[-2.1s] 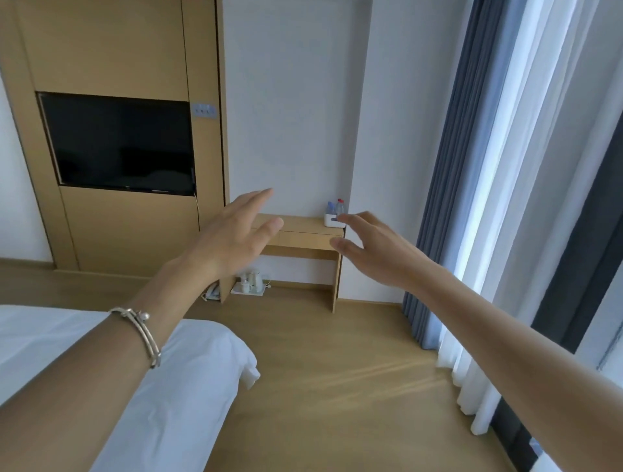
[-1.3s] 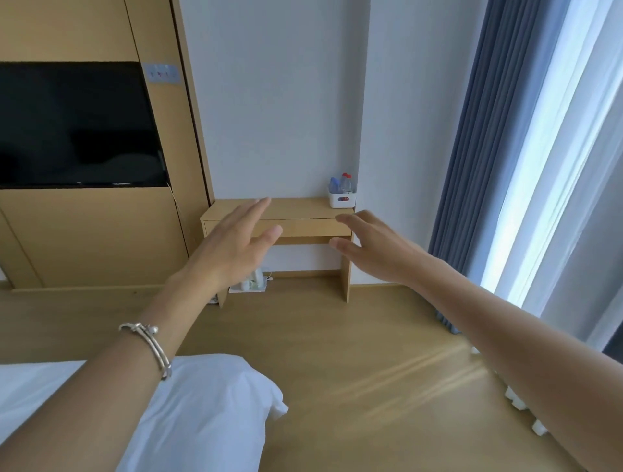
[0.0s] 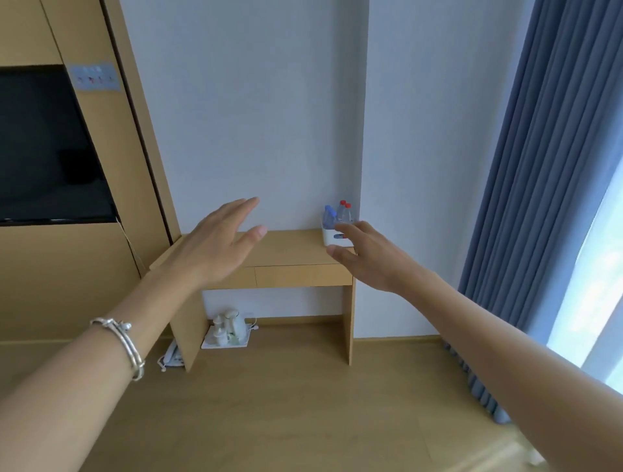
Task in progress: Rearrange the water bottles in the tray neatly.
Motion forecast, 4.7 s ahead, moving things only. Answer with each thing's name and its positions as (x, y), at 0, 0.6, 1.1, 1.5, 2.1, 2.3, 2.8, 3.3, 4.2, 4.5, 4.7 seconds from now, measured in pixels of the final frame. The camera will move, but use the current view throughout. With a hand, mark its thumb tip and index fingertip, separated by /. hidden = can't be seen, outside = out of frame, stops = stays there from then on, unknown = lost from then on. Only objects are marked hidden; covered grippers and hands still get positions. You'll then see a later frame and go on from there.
small blue-capped water bottle: hidden hidden hidden (334, 226) (334, 226) (334, 226) (334, 226) (331, 227) (329, 209) (327, 202) (326, 197)
left hand: (263, 223)/(258, 193) (296, 175)/(294, 162) (303, 177)/(302, 169) (315, 170)/(313, 164) (315, 172)/(313, 167) (314, 172)/(312, 168) (307, 185)/(308, 183) (321, 217)/(325, 213) (332, 200)/(333, 206) (329, 191)/(332, 197) (328, 187)/(330, 191)
right hand: (327, 244)/(332, 223) (329, 186)/(333, 178) (324, 181)/(326, 175) (331, 170)/(331, 167) (328, 176)/(328, 173) (326, 177)/(327, 175) (320, 189)/(324, 187) (330, 216)/(332, 215) (327, 192)/(330, 193) stops

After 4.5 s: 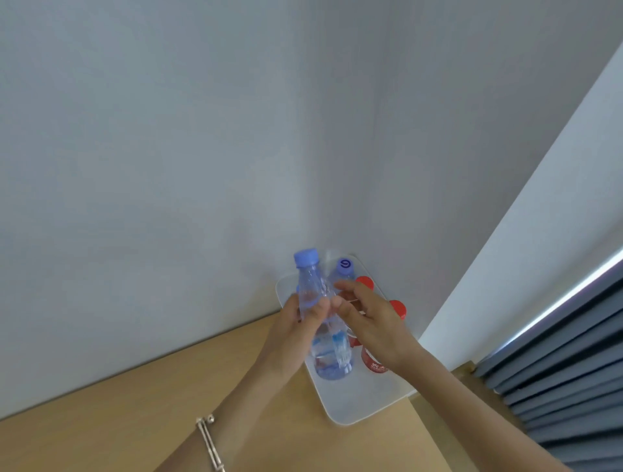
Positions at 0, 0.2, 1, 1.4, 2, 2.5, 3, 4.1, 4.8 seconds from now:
white plastic tray: (352, 360) (352, 360) (352, 360) (352, 360) (352, 360) (350, 341) (326, 361) (294, 343) (306, 329)
small blue-capped water bottle: (322, 316) (311, 295) (310, 300) (309, 313) (341, 357) (335, 365) (333, 329) stops
purple-capped Ganten water bottle: (343, 273) (343, 273) (343, 273) (343, 273) (343, 273) (343, 273) (343, 273) (343, 273) (253, 312)
red-capped water bottle: (383, 343) (383, 343) (383, 343) (383, 343) (383, 343) (383, 343) (372, 328) (286, 321) (287, 309)
left hand: (332, 293)/(335, 296) (317, 268)/(327, 280) (325, 281)/(317, 288) (321, 299)/(315, 302) (355, 364)/(350, 337) (276, 334)/(292, 318) (280, 392)/(264, 375) (301, 388)/(268, 411) (314, 372)/(282, 384)
right hand: (333, 295)/(329, 281) (326, 309)/(335, 294) (330, 319)/(333, 327) (327, 332)/(331, 341) (332, 371)/(337, 332) (335, 383)/(348, 331) (367, 374)/(349, 362) (318, 317)/(310, 296) (312, 310)/(305, 298)

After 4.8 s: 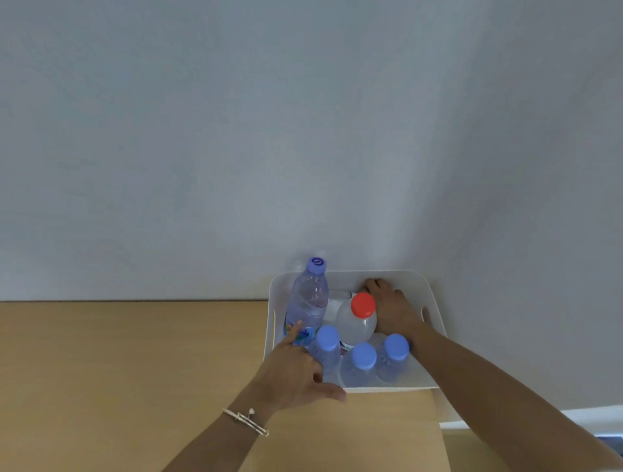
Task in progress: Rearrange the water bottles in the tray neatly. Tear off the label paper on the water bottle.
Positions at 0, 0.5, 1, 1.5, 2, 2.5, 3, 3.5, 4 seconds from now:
purple-capped Ganten water bottle: (307, 302) (321, 309) (319, 314) (313, 319) (311, 317) (296, 313) (257, 272) (275, 278) (284, 346)
red-capped water bottle: (343, 303) (349, 305) (362, 295) (393, 301) (395, 310) (404, 313) stops
blue Ganten bottle label: (302, 336) (300, 344) (298, 351) (301, 346) (304, 341) (307, 336) (279, 301) (285, 305) (287, 364)
left hand: (351, 397)/(314, 383) (326, 354)/(298, 352) (335, 319)/(328, 288) (329, 326)/(322, 292) (327, 324)/(318, 293) (317, 300)/(305, 281) (267, 212)/(264, 225) (294, 326)/(299, 279) (264, 344)/(275, 317)
right hand: (369, 315)/(366, 298) (376, 331)/(381, 312) (382, 340)/(384, 325) (380, 337)/(390, 302) (375, 329)/(393, 290) (385, 290)/(389, 268) (253, 309)/(273, 247) (286, 263)/(277, 260) (312, 295)/(292, 298)

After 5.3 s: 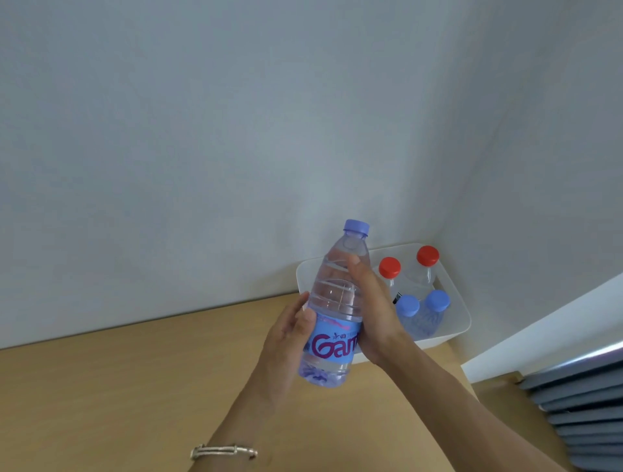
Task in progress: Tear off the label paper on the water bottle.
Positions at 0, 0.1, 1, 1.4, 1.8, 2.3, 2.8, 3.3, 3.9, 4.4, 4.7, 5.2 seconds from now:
purple-capped Ganten water bottle: (337, 304) (335, 303) (335, 301) (333, 301) (334, 296) (332, 280) (317, 249) (330, 273) (320, 275) stops
red-capped water bottle: (386, 282) (386, 282) (386, 282) (386, 282) (386, 282) (386, 282) (386, 282) (386, 282) (386, 282) (378, 284) (371, 253) (356, 293)
blue Ganten bottle label: (332, 339) (331, 340) (325, 333) (318, 334) (323, 339) (328, 344) (335, 330) (335, 330) (335, 330) (335, 330) (335, 330) hidden
red and white bottle label: hidden hidden hidden hidden hidden hidden hidden hidden hidden (366, 305) (362, 286) (338, 327)
left hand: (325, 308)/(328, 302) (329, 315)/(339, 319) (297, 303)/(316, 295) (278, 294)/(296, 303) (291, 264)/(298, 256) (351, 309)/(342, 258) (345, 266)/(311, 234) (347, 293)/(336, 259) (326, 276)/(312, 244) (346, 297)/(348, 269) (366, 277)/(336, 233) (368, 327)/(360, 281)
right hand: (345, 259)/(324, 268) (343, 259)/(322, 268) (330, 261)/(330, 263) (336, 269)/(329, 267) (333, 271)/(330, 255) (326, 254)/(326, 243) (338, 249)/(332, 248) (322, 269)/(327, 246) (322, 265)/(325, 246) (373, 267)/(376, 244) (361, 208)/(359, 186) (366, 169)/(360, 148)

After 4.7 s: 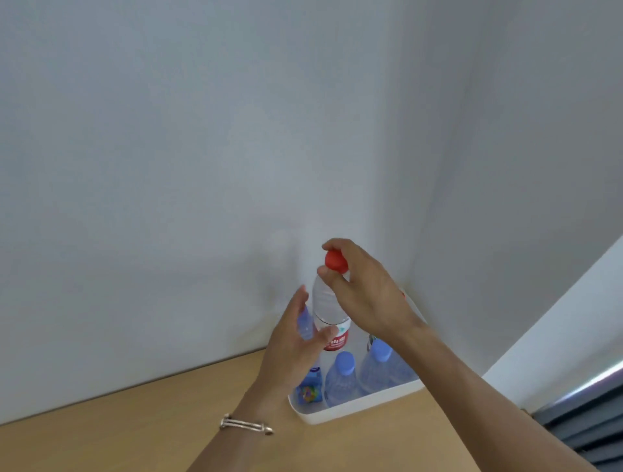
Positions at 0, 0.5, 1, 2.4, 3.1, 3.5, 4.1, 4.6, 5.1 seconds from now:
red-capped water bottle: (332, 304) (310, 343) (311, 337) (322, 359) (306, 372) (307, 365) (315, 358) (324, 357) (317, 358)
red and white bottle label: (334, 334) (306, 381) (315, 378) (326, 395) (311, 410) (311, 402) (316, 395) (323, 393) (317, 394)
left hand: (337, 325)/(308, 283) (323, 377)/(327, 330) (310, 333)/(314, 309) (319, 362)/(314, 323) (292, 362)/(310, 348) (300, 366)/(304, 334) (291, 356)/(306, 332) (311, 359)/(311, 352) (311, 364)/(302, 374)
right hand: (321, 263)/(319, 242) (318, 231)/(312, 213) (319, 321)/(308, 295) (319, 317)/(304, 323) (306, 337)/(297, 338) (305, 330)/(296, 330) (316, 322)/(306, 327) (325, 324)/(316, 327) (318, 325)/(309, 327)

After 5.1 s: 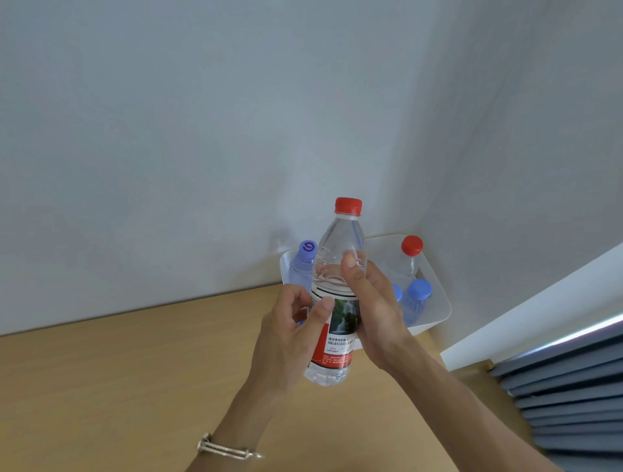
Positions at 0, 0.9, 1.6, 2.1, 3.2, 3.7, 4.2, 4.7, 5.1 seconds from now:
red-capped water bottle: (338, 292) (333, 295) (336, 293) (340, 293) (346, 288) (347, 288) (351, 290) (349, 291) (355, 291)
red and white bottle label: (334, 328) (329, 331) (336, 331) (337, 331) (345, 328) stops
left hand: (332, 297)/(316, 308) (305, 295)/(315, 312) (322, 301)/(321, 301) (326, 305)/(323, 305) (329, 299)/(325, 305) (328, 305)/(323, 311) (315, 300)/(323, 307) (327, 292)/(332, 302) (312, 294)/(322, 303)
right hand: (341, 258)/(326, 263) (333, 261)/(322, 266) (335, 265)/(328, 264) (337, 263)/(330, 261) (342, 265)/(342, 257) (341, 264)/(346, 256) (356, 254)/(346, 260) (352, 260)/(339, 262) (371, 257)/(348, 265)

